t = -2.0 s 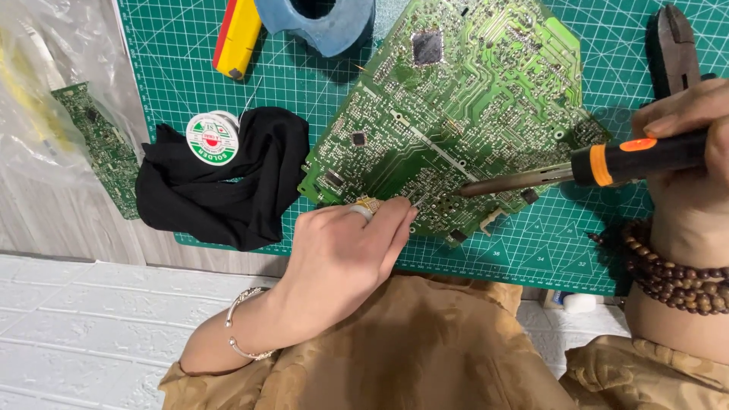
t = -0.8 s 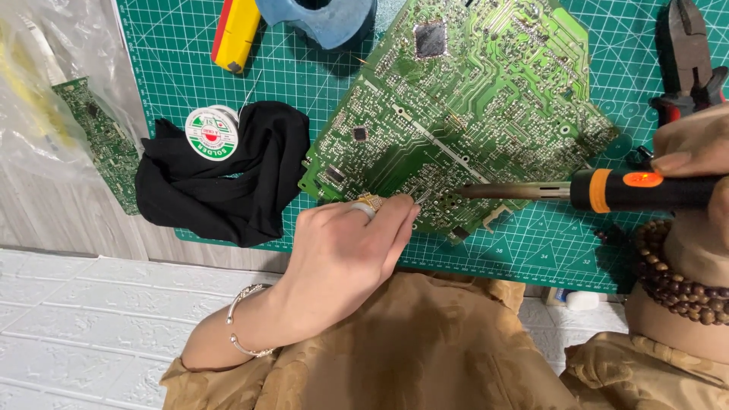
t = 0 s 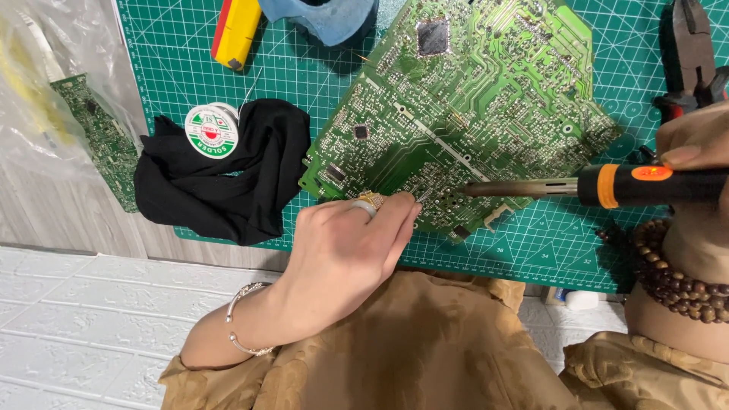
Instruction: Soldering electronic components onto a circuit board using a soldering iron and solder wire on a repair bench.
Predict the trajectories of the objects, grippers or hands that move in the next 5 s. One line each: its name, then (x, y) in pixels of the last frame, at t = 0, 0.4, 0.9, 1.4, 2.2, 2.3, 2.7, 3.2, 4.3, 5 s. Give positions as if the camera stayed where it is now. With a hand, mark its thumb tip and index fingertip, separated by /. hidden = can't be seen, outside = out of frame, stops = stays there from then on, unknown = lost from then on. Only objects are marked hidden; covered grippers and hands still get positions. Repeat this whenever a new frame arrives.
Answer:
black and orange soldering iron: (607, 186) (610, 186) (611, 186) (606, 192) (604, 193) (605, 196) (588, 211) (586, 209) (617, 186) (619, 179)
right hand: (665, 158)/(657, 164) (675, 164)/(676, 150) (661, 184)/(666, 178) (680, 169)/(668, 161) (665, 171)/(668, 167) (659, 182)/(660, 174) (683, 224)/(652, 206) (695, 234)/(650, 205) (692, 175)/(672, 173) (713, 164)/(686, 148)

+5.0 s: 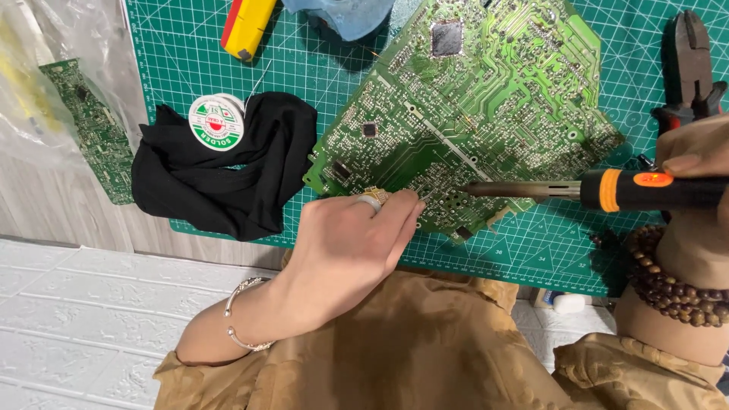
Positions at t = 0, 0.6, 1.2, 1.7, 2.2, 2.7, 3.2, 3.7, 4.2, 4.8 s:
black and orange soldering iron: (609, 190) (610, 185) (606, 185) (608, 187) (606, 185) (607, 184) (601, 186) (688, 130) outside outside
left hand: (408, 200)/(408, 199) (408, 200)/(407, 200) (407, 200)/(408, 198) (408, 200)/(408, 200) (409, 202)/(410, 196) (410, 201)/(409, 197) (408, 202)/(407, 201) (406, 210)/(406, 206) (400, 213)/(397, 213) (400, 214)/(394, 213)
right hand: (696, 180)/(672, 164) (699, 177)/(672, 159) (707, 160)/(669, 160) (713, 181)/(671, 163) (715, 185)/(668, 161) (679, 160)/(667, 156) (690, 172)/(658, 158) outside outside outside

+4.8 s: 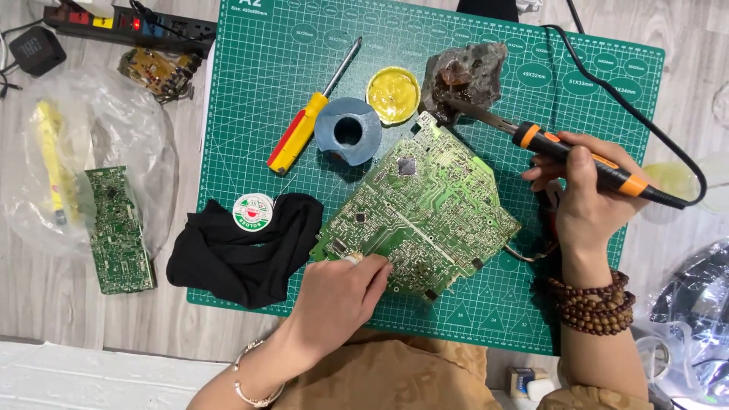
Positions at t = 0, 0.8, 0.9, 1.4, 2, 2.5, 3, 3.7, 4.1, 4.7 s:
black and orange soldering iron: (558, 148) (572, 146) (577, 148) (567, 209) (526, 248) (530, 254) stops
right hand: (579, 150)/(570, 139) (598, 150)/(590, 138) (604, 154)/(594, 140) (638, 190)/(612, 193) (585, 217)/(564, 226) (558, 233)/(559, 226) (556, 239)/(555, 228) (575, 236)/(556, 231) (574, 234)/(557, 231) (569, 237)/(554, 232)

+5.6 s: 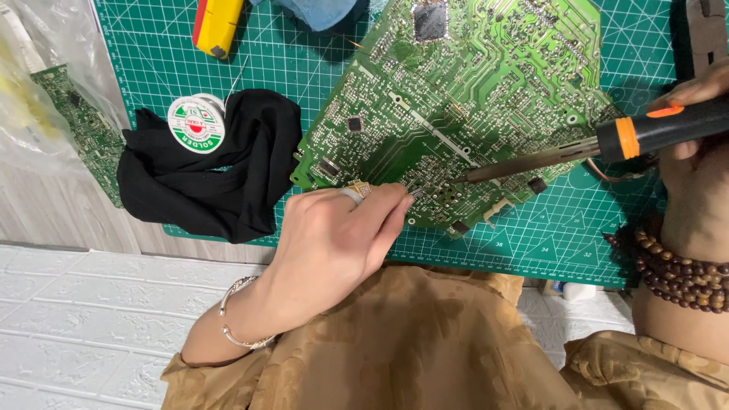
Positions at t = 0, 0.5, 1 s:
right hand: (685, 110)/(682, 90) (699, 107)/(681, 93) (726, 108)/(683, 97)

